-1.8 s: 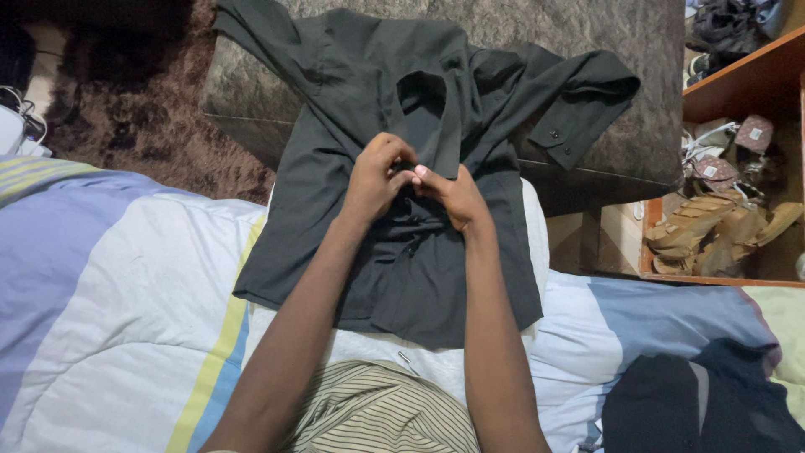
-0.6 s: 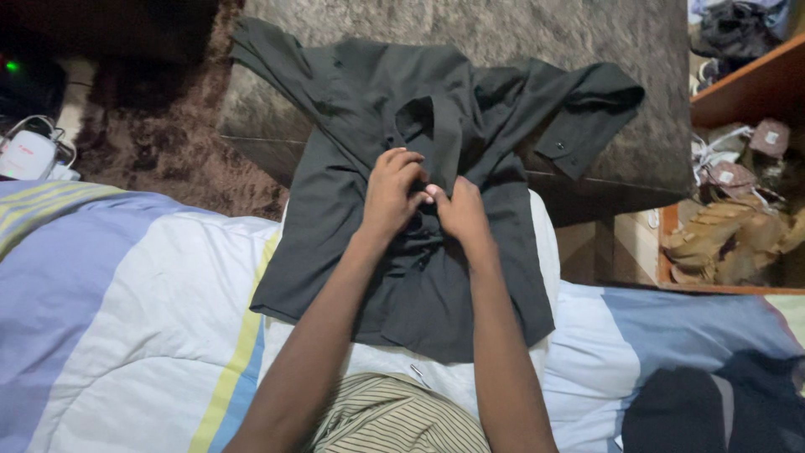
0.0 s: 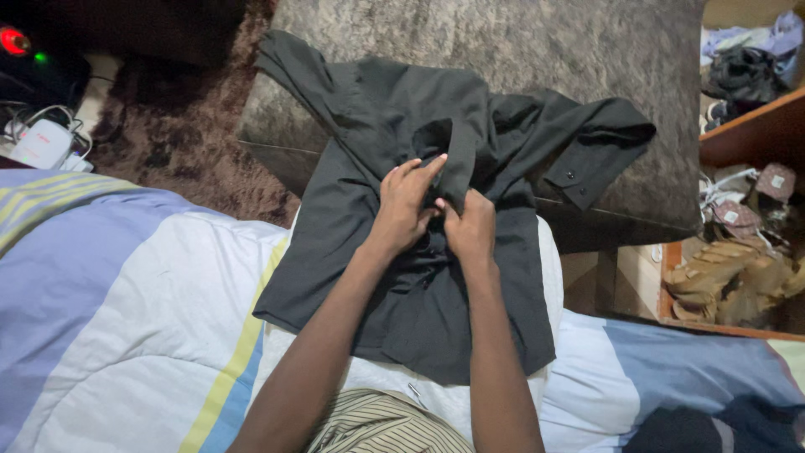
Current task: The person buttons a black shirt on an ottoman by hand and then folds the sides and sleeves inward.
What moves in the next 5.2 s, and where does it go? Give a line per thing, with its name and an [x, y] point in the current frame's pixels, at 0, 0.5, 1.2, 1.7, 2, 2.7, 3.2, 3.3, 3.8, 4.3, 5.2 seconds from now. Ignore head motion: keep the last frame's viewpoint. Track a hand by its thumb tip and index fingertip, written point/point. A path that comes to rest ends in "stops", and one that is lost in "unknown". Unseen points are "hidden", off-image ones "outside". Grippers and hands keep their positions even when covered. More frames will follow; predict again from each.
black button-up shirt: [419, 229] [414, 228] [418, 227] [423, 231] [425, 224] [425, 228] [421, 224] [419, 225] [462, 183] outside [449, 51]
left hand: [436, 213]/[441, 164] [428, 215]/[428, 192] [427, 199]/[430, 184] [427, 204]/[425, 192] [429, 202]/[426, 189] [433, 203]/[431, 184] [357, 218]/[319, 183] [350, 233]/[311, 205] [417, 297]/[385, 251] outside [340, 148]/[344, 140]
right hand: [439, 199]/[449, 194] [440, 207]/[443, 203] [438, 191]/[448, 185] [444, 204]/[441, 203] [443, 213]/[444, 205] [445, 217]/[447, 210] [495, 205]/[477, 198] [482, 201]/[467, 201] [356, 139]/[362, 99] outside [542, 178]/[544, 174]

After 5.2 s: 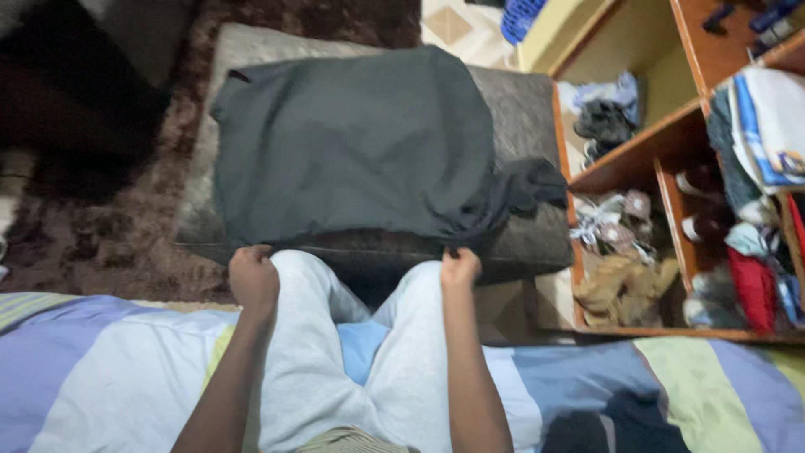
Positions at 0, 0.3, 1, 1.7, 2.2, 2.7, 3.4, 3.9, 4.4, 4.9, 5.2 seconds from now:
black button-up shirt: [358, 151] [375, 155] [372, 163] [382, 200] [358, 246] [421, 6] [387, 163] [380, 164] [433, 173] [454, 177] [458, 191]
left hand: [262, 258]/[266, 248] [326, 281]/[305, 257] [323, 286]/[303, 262] [304, 254]/[322, 240] [170, 307]/[204, 270] outside [253, 184]/[238, 197] [219, 225]/[231, 237] [367, 167]/[365, 164] [447, 282]/[451, 269] [443, 330]/[457, 319]
right hand: [461, 246]/[463, 240] [479, 251]/[489, 256] [477, 255]/[473, 240] [505, 314]/[500, 278] [495, 308]/[496, 299] outside [534, 243]/[518, 233] [510, 280]/[498, 270] [454, 278]/[475, 270] [479, 267]/[494, 264] [495, 241]/[498, 240]

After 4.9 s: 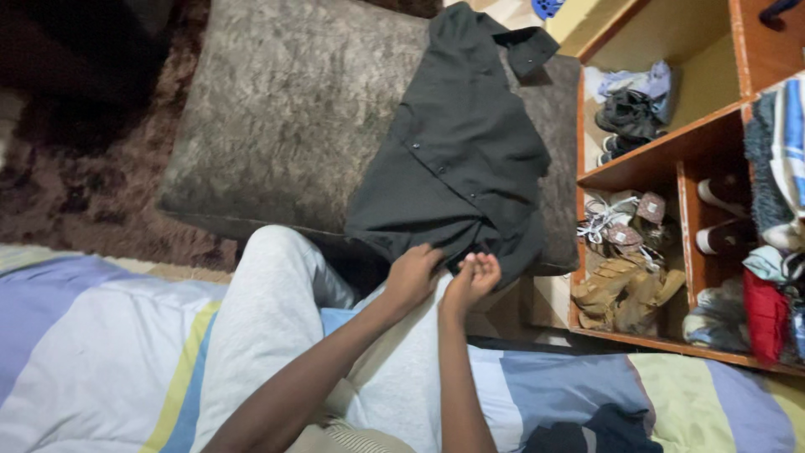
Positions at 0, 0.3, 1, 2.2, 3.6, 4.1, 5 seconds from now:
black button-up shirt: [455, 161] [456, 175] [455, 173] [429, 155] [362, 144] [387, 146] [379, 129]
left hand: [437, 271]/[443, 258] [427, 321]/[443, 311] [418, 327]/[438, 312] [345, 203]/[352, 187] [185, 214]/[168, 214] [254, 52]/[224, 32] [276, 172]/[261, 141]
right hand: [472, 257]/[487, 256] [491, 231]/[495, 230] [497, 238]/[522, 230] [455, 52]/[445, 45] [426, 268]/[421, 272] [375, 170]/[381, 157] [377, 165]/[383, 153]

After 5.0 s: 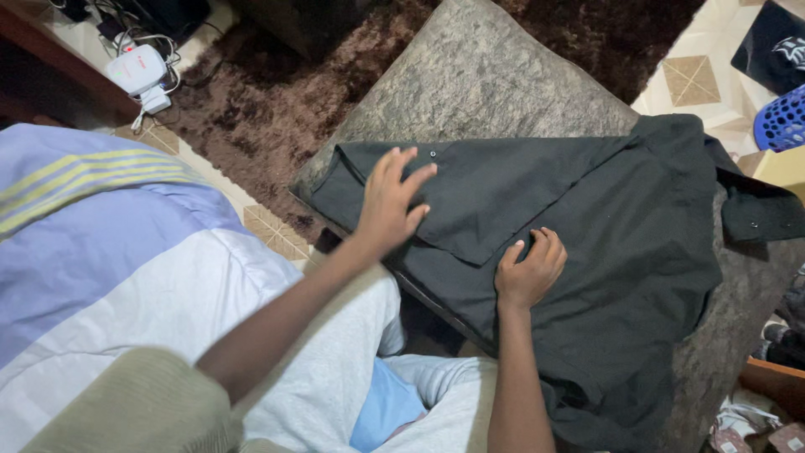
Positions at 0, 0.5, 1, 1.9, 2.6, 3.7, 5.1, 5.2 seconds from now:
black button-up shirt: [553, 220] [555, 225] [535, 214] [534, 198] [523, 197] [537, 210] [537, 191] [546, 188]
left hand: [424, 208]/[428, 173] [482, 264]/[479, 250] outside [494, 90]/[491, 56] [383, 216]/[376, 174] [385, 276]/[378, 257] [450, 196]/[450, 183] [427, 203]/[430, 200]
right hand: [521, 242]/[534, 233] [521, 237]/[534, 227] [515, 244]/[529, 233] [519, 244]/[532, 234] [498, 249]/[531, 232] outside [600, 302]/[608, 301] [610, 324]/[616, 322]

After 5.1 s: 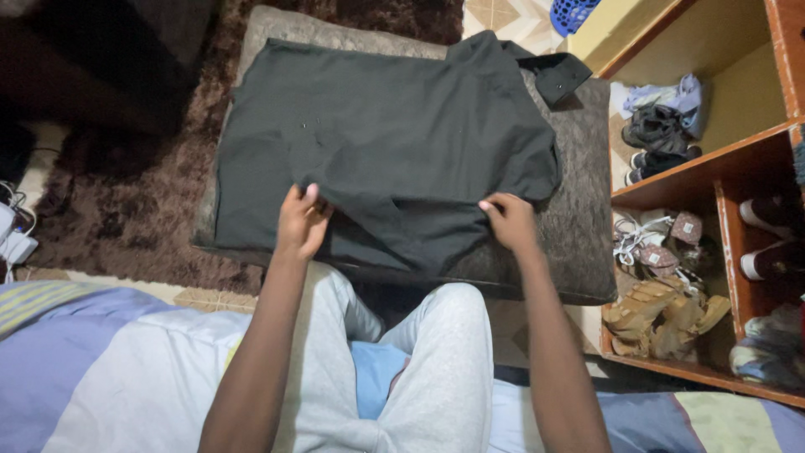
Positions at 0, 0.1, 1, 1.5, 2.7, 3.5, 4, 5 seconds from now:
black button-up shirt: [384, 145] [386, 138] [388, 148] [381, 152] [391, 159] [392, 156] [401, 160] [389, 155]
left hand: [315, 187]/[315, 177] [296, 203]/[302, 199] [180, 206]/[248, 181] [259, 223]/[247, 229] [241, 208]/[240, 212] [241, 198]/[243, 195] [231, 205]/[220, 204] [240, 216]/[223, 221]
right hand: [482, 203]/[488, 200] [498, 216]/[504, 212] [489, 238]/[495, 233] [441, 279]/[444, 278] [490, 242]/[507, 218] [519, 241]/[525, 240] [496, 248]/[512, 238] [562, 185]/[558, 193]

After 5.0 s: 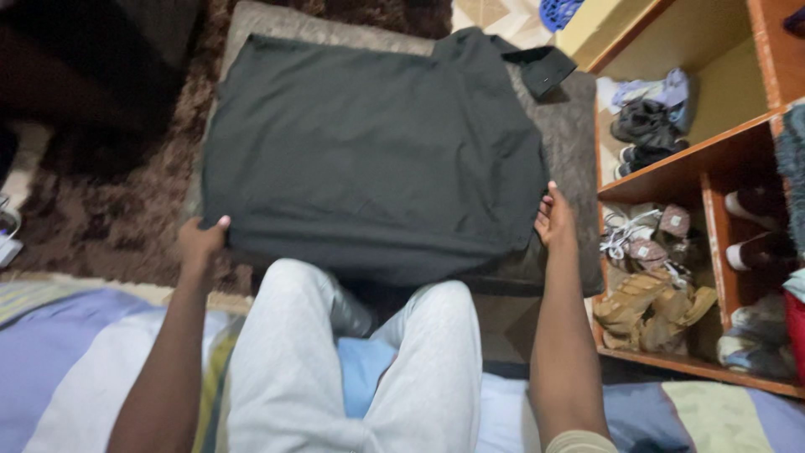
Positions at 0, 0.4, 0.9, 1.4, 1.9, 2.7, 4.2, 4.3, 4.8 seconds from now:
black button-up shirt: [377, 157] [383, 167] [380, 166] [391, 169] [378, 158] stops
left hand: [228, 218]/[211, 224] [236, 227]/[205, 230] [230, 233]/[199, 236] [220, 221]/[193, 223] [300, 94]/[277, 68] [285, 148]/[256, 122] [365, 272]/[363, 275] [382, 268]/[380, 272] [401, 272]/[391, 282]
right hand: [549, 185]/[545, 194] [528, 191]/[542, 186] [481, 173]/[505, 149] [465, 172]/[501, 140] [448, 156]/[472, 127] [447, 153]/[470, 125] [404, 278]/[408, 273] [404, 291]/[409, 283] [408, 281]/[406, 279]

